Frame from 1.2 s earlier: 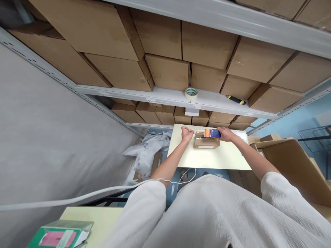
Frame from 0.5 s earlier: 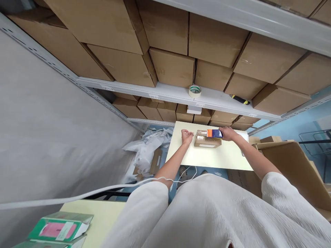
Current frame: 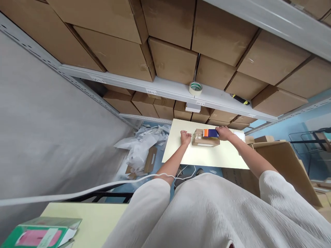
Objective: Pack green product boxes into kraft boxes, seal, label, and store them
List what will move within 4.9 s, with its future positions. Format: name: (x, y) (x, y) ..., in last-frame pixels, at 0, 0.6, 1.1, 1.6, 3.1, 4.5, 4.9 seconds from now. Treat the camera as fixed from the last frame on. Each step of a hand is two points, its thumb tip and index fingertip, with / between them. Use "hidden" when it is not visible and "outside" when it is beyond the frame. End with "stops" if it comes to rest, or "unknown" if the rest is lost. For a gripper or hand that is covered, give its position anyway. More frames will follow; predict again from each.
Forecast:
orange and blue tape dispenser: (210, 133) (209, 134) (209, 134) (212, 135) (222, 138) (227, 105) (217, 98)
left hand: (191, 136)/(186, 133) (194, 136)/(191, 133) (202, 144)/(203, 128) stops
right hand: (219, 137)/(216, 133) (218, 137)/(216, 133) (216, 138)/(215, 132) (222, 138)/(219, 135) (229, 141)/(226, 137) (232, 112)/(230, 108) (222, 103)/(221, 98)

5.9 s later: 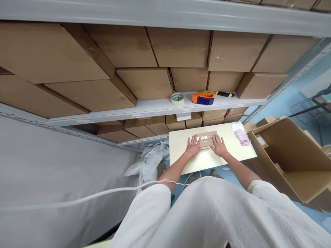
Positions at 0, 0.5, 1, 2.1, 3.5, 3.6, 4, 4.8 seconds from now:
left hand: (201, 147)/(201, 137) (212, 144)/(212, 133) (229, 139)/(231, 134) (228, 139)/(229, 136) (230, 125)/(232, 127) (231, 126)/(232, 127) (231, 127)/(233, 128) (233, 128)/(234, 127)
right hand: (210, 145)/(212, 136) (230, 140)/(232, 135) (239, 132)/(239, 129) (232, 127)/(233, 127) (244, 121)/(241, 123) (244, 121)/(242, 123) (245, 121)/(242, 122) (238, 123)/(237, 124)

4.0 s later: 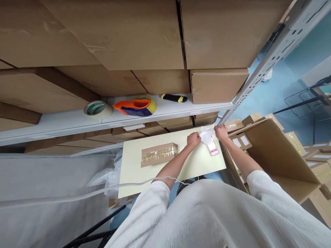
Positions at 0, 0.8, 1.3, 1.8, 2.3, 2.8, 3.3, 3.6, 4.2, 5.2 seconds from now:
white shipping label: (206, 136) (205, 135) (201, 133) (195, 131) (192, 134) (192, 136) (192, 136) (184, 136) (158, 152) (160, 155)
left hand: (198, 138)/(199, 139) (199, 140)/(200, 140) (194, 138)/(194, 138) (188, 135)/(188, 135) (188, 136)/(189, 136) (190, 139)/(191, 139) (189, 139)/(189, 138) (178, 139)/(173, 133) unknown
right hand: (216, 130)/(213, 130) (207, 132)/(207, 133) (215, 129)/(214, 129) (219, 129)/(219, 129) (216, 129)/(216, 124) (205, 139)/(205, 135) (204, 141)/(201, 136) (191, 139)/(191, 137) (163, 151)/(167, 148) (167, 154)/(167, 148)

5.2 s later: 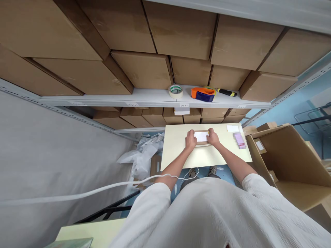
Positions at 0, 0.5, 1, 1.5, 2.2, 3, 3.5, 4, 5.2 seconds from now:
small kraft box: (202, 138) (202, 138) (202, 138) (201, 139) (225, 148) (293, 167) (279, 166) (279, 162) (259, 162)
white shipping label: (201, 136) (201, 137) (201, 136) (201, 138) (226, 147) (295, 166) (280, 166) (280, 161) (260, 161)
left hand: (194, 138)/(195, 131) (195, 140)/(199, 134) (198, 144)/(198, 134) (197, 147)/(196, 132) (217, 153)/(225, 139) (281, 167)/(298, 157) (270, 162)/(282, 158) (267, 158)/(271, 156) (265, 159)/(268, 159)
right hand: (208, 136)/(208, 131) (206, 138)/(204, 134) (202, 143)/(204, 133) (205, 145)/(208, 133) (229, 159)/(233, 143) (294, 180)/(306, 168) (278, 176)/(286, 169) (279, 169)/(285, 166) (271, 168)/(271, 166)

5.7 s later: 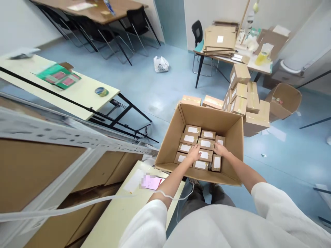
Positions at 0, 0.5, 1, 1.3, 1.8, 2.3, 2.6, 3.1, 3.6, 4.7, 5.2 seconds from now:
left hand: (200, 153)/(201, 146) (199, 170)/(197, 159) (181, 223)/(172, 209) outside outside outside outside outside outside outside outside
right hand: (214, 149)/(213, 145) (213, 158)/(210, 156) (188, 195)/(183, 193) outside outside outside outside outside outside outside outside

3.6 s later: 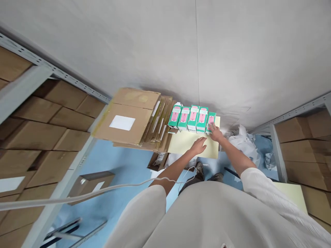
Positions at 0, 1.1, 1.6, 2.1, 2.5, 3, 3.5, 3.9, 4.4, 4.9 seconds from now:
green product box: (210, 123) (212, 135) (230, 143) (273, 190) (285, 225) (280, 224) (282, 225) (296, 230) (308, 232) (303, 233)
left hand: (205, 145)/(207, 139) (207, 144)/(209, 139) (223, 152)/(227, 146) (263, 195)/(269, 192) (273, 224)/(281, 225) (275, 221)/(278, 218) (287, 232)/(286, 224) (302, 239)/(304, 233) (302, 231)/(311, 226) (297, 232)/(311, 226)
right hand: (209, 135)/(208, 126) (210, 148)/(210, 139) (226, 156)/(228, 147) (263, 201)/(269, 194) (271, 232)/(279, 226) (273, 230)/(278, 227) (292, 232)/(290, 228) (308, 238)/(309, 238) (314, 241)/outside (305, 243)/(325, 247)

